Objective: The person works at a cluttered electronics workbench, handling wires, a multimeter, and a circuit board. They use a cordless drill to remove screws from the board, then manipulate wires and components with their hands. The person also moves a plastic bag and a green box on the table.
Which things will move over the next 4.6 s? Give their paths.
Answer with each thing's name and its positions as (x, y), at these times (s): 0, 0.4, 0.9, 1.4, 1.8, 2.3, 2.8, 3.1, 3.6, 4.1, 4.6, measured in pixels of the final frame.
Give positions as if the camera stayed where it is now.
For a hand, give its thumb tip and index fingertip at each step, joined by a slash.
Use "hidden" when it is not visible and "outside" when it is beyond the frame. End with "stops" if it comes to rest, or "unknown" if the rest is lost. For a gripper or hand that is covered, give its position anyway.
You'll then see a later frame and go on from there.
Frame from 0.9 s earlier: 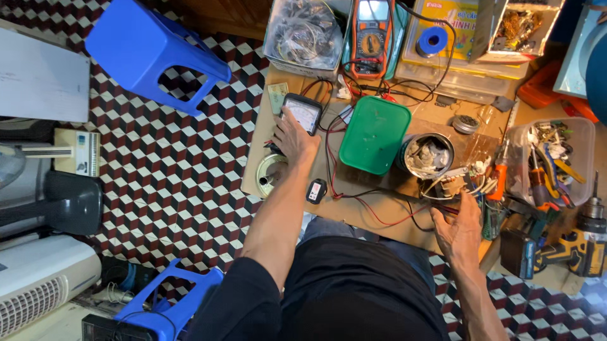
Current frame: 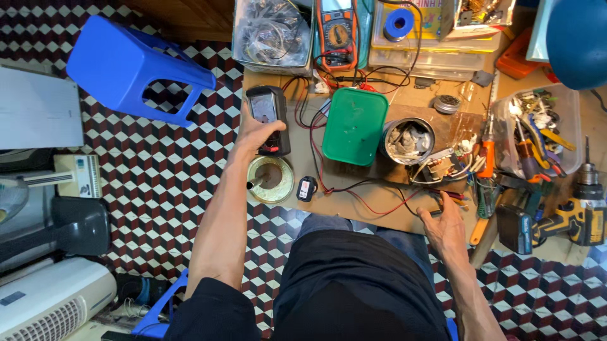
black analog multimeter: (267, 120) (258, 119) (291, 126) (308, 132) stops
yellow and black cordless drill: (567, 218) (567, 218) (567, 218) (567, 218) (567, 218) (567, 218) outside (571, 200) outside (573, 229) (598, 208)
rectangular wooden block: (560, 226) (560, 226) (560, 226) (560, 226) (560, 226) (560, 226) (560, 226) (573, 221) outside outside outside
small beige socket box: (247, 96) (247, 96) (247, 96) (263, 93) (278, 82) stops
left hand: (282, 125)/(247, 95) (275, 124)/(242, 85) (309, 137)/(273, 97) (288, 97)/(250, 89) (293, 88)/(271, 77) (314, 120)/(287, 108) (594, 277)/(596, 253) (574, 237)/(568, 214) outside (562, 257)/(554, 240) (570, 228)/(572, 209)
right hand: (419, 209)/(443, 190) (417, 214)/(440, 196) (415, 207)/(438, 193) (423, 212)/(447, 196) (432, 219)/(455, 203) (515, 262)/(519, 251) (604, 244)/(595, 241) outside (606, 233)/outside outside outside

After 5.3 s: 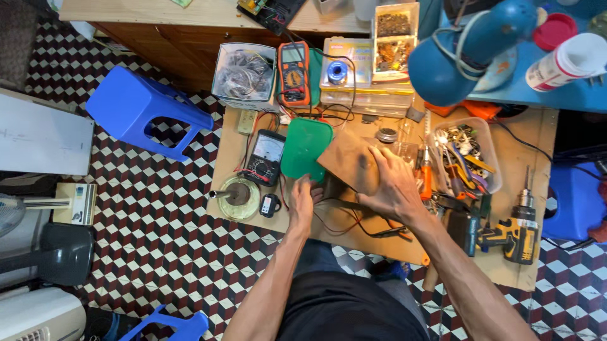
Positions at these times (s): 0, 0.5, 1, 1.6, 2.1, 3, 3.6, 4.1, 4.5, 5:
rectangular wooden block: (353, 162) (346, 162) (389, 149) (395, 142) (397, 142) (396, 143) (392, 144) stops
small round metal tin: (386, 135) (386, 135) (386, 135) (386, 135) (433, 119) (563, 74) (539, 80) stops
left hand: (307, 178)/(310, 175) (324, 158)/(329, 160) (372, 147)/(373, 154) (381, 141)/(381, 153) (385, 142)/(385, 151) (383, 148)/(384, 160) (377, 152)/(379, 158) (344, 181)/(340, 189) (325, 191)/(326, 195) (316, 199)/(317, 203)
right hand: (363, 198)/(376, 147) (397, 162)/(416, 156) (389, 190)/(410, 173) (440, 90)/(435, 98) (399, 95)/(398, 90) (541, 73)/(584, 66) (469, 149)/(483, 145) (385, 193)/(381, 200) (377, 194)/(395, 194) (363, 192)/(392, 177)

